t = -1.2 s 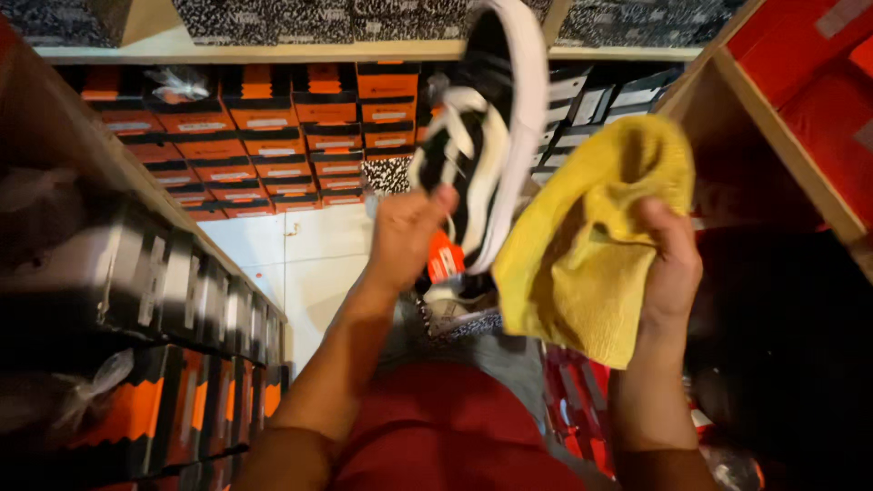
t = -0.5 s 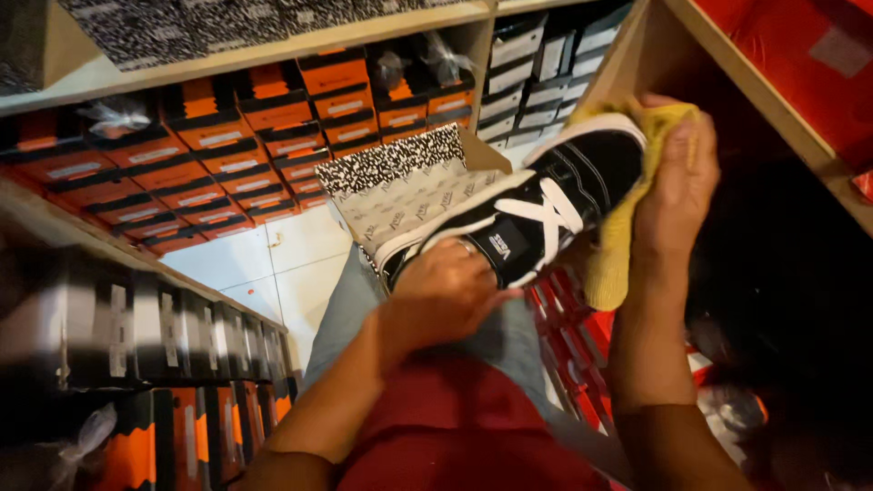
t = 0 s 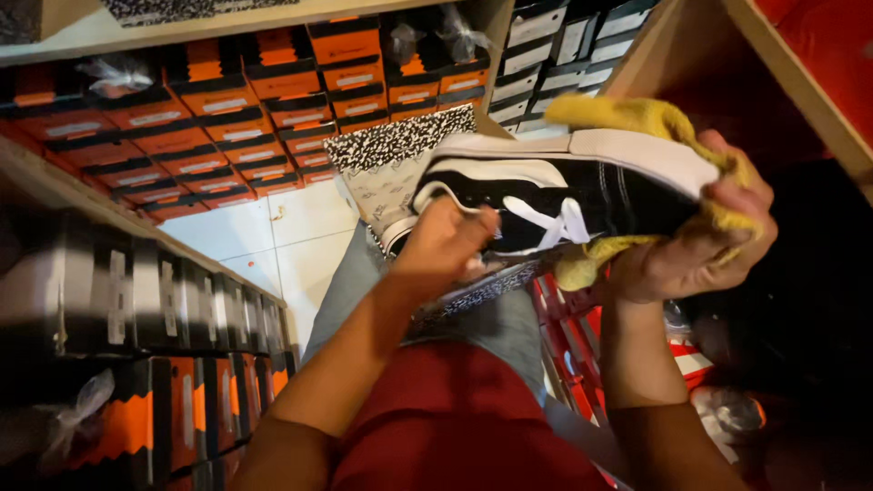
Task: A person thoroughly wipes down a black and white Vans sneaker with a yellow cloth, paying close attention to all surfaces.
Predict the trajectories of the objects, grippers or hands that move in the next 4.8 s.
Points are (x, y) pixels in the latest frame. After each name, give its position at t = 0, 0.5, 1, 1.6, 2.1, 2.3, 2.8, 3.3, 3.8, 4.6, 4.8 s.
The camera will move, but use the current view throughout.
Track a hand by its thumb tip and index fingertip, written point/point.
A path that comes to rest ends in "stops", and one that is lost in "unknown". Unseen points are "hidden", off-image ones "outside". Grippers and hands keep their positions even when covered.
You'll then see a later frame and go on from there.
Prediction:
black and white Vans sneaker: (559, 194) (453, 193) (461, 195) (450, 198) (394, 190) (388, 182) (350, 173) (377, 178) (413, 207) (483, 216) (489, 190)
yellow cloth: (648, 136) (659, 182) (569, 194) (485, 134) (512, 204) (440, 196) (559, 182) (527, 162) (540, 180) (620, 194) (606, 148)
left hand: (502, 224)/(518, 202) (492, 243)/(488, 234) (467, 271)/(501, 244) (513, 280)/(502, 242) (443, 250)/(418, 252) (458, 258)/(443, 261) (403, 226)/(402, 229) (408, 231)/(394, 221) (459, 255)/(477, 249) (495, 257)/(493, 252) (472, 218)/(474, 241)
right hand: (749, 238)/(718, 199) (791, 168)/(784, 140) (561, 223)/(540, 201) (492, 201)/(469, 148) (536, 240)/(506, 223) (469, 261)/(463, 219) (588, 216)/(559, 201) (539, 221)/(532, 196) (545, 203)/(540, 182) (709, 112)/(633, 128) (636, 148)/(664, 122)

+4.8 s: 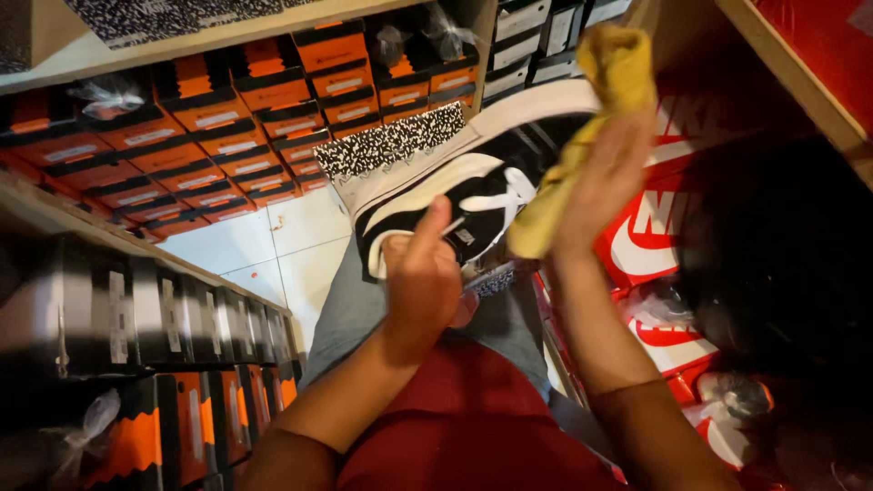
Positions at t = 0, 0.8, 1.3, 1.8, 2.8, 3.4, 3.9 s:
black and white Vans sneaker: (477, 180) (428, 127) (406, 128) (388, 144) (513, 236) (489, 210) (512, 247)
yellow cloth: (593, 130) (477, 157) (479, 176) (509, 167) (585, 228) (594, 261) (588, 185)
left hand: (462, 209)/(466, 233) (379, 185)/(388, 216) (373, 184)/(376, 227) (369, 161)/(372, 176) (483, 332)/(490, 291) (507, 332)/(486, 293) (475, 347)/(470, 320)
right hand: (624, 128)/(651, 99) (467, 192)/(470, 155) (481, 203)/(469, 195) (513, 185)/(497, 177) (593, 251)/(576, 219) (613, 279)/(592, 272) (552, 182)/(593, 189)

